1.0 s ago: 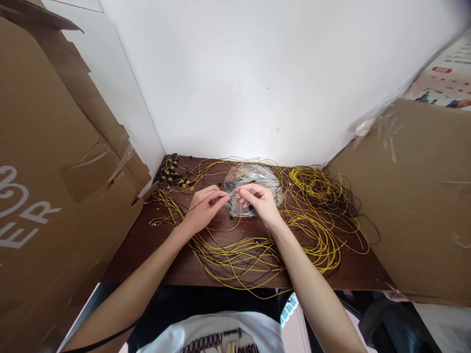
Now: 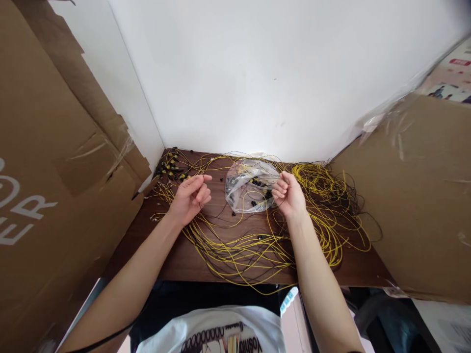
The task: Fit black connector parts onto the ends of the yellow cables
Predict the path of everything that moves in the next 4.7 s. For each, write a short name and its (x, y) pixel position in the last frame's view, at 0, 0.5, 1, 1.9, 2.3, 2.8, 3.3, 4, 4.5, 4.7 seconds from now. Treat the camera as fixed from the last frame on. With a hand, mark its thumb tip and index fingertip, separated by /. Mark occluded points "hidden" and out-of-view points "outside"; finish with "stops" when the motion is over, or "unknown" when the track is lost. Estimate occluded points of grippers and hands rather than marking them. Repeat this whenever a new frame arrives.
thin black and yellow cable: (205, 180) (214, 185) (214, 186) (217, 191) (224, 200) (219, 197) (222, 199) (223, 199) (223, 199) (219, 199)
small black connector: hidden hidden (252, 201) (231, 197) (231, 198) (226, 193) (230, 195) (231, 197) stops
left hand: (206, 179)/(211, 179) (218, 187)/(221, 186) (217, 187)/(220, 186) (224, 190)/(226, 192) (233, 202)/(230, 200) (229, 196)/(225, 197) (231, 200)/(229, 196) (231, 201)/(232, 195) (228, 199)/(231, 195) (221, 200)/(228, 199)
right hand: (282, 171)/(285, 178) (268, 185)/(262, 183) (253, 203)/(253, 203) (233, 198)/(231, 197) (232, 197)/(231, 195) (239, 191)/(237, 188) (234, 195)/(233, 195) (236, 198)/(236, 201) stops

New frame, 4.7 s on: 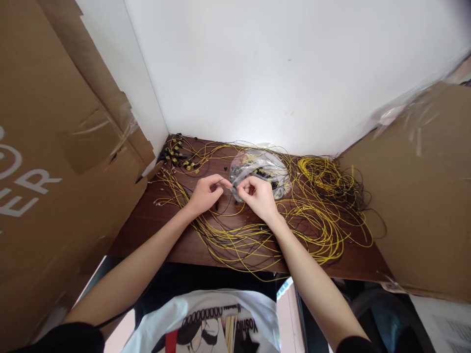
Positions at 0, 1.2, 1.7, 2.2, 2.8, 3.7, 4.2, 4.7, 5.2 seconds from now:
thin black and yellow cable: (222, 187) (214, 180) (223, 188) stops
left hand: (224, 188)/(232, 188) (212, 183)/(220, 186) (228, 190)/(232, 185) stops
right hand: (240, 188)/(240, 191) (217, 210)/(218, 213) (233, 190)/(231, 193) (236, 187)/(235, 189) (236, 186)/(237, 190) (235, 188)/(236, 192) (236, 187)/(232, 185) stops

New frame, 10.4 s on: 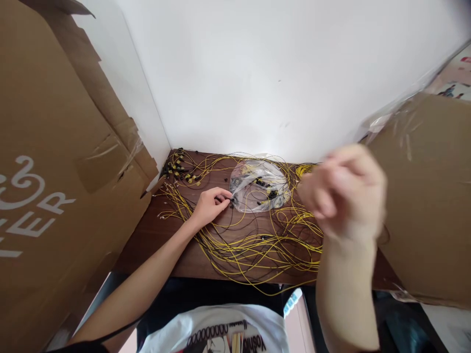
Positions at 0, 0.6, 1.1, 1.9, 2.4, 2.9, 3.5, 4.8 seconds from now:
right hand: (316, 170)/(307, 170) (232, 201)/(232, 198) (236, 198)/(236, 199) (233, 199)/(231, 201) (239, 191)/(239, 191) (236, 193)/(237, 195) (245, 187)/(244, 185) (236, 191)/(236, 194)

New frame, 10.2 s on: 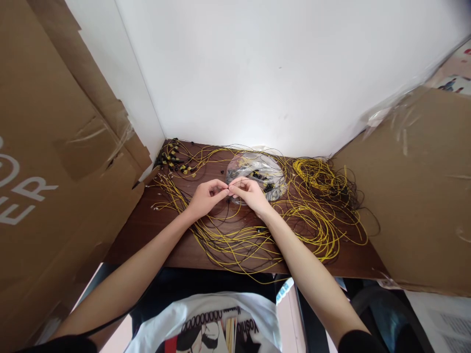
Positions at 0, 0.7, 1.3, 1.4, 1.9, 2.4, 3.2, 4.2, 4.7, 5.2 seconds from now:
right hand: (228, 187)/(230, 187) (230, 188)/(231, 189) (230, 186)/(232, 184) (229, 187)/(230, 185) (230, 186)/(231, 187) (233, 182)/(235, 183) (234, 180)/(238, 181) (235, 179)/(237, 184) (229, 186)/(229, 187) (231, 183)/(232, 185)

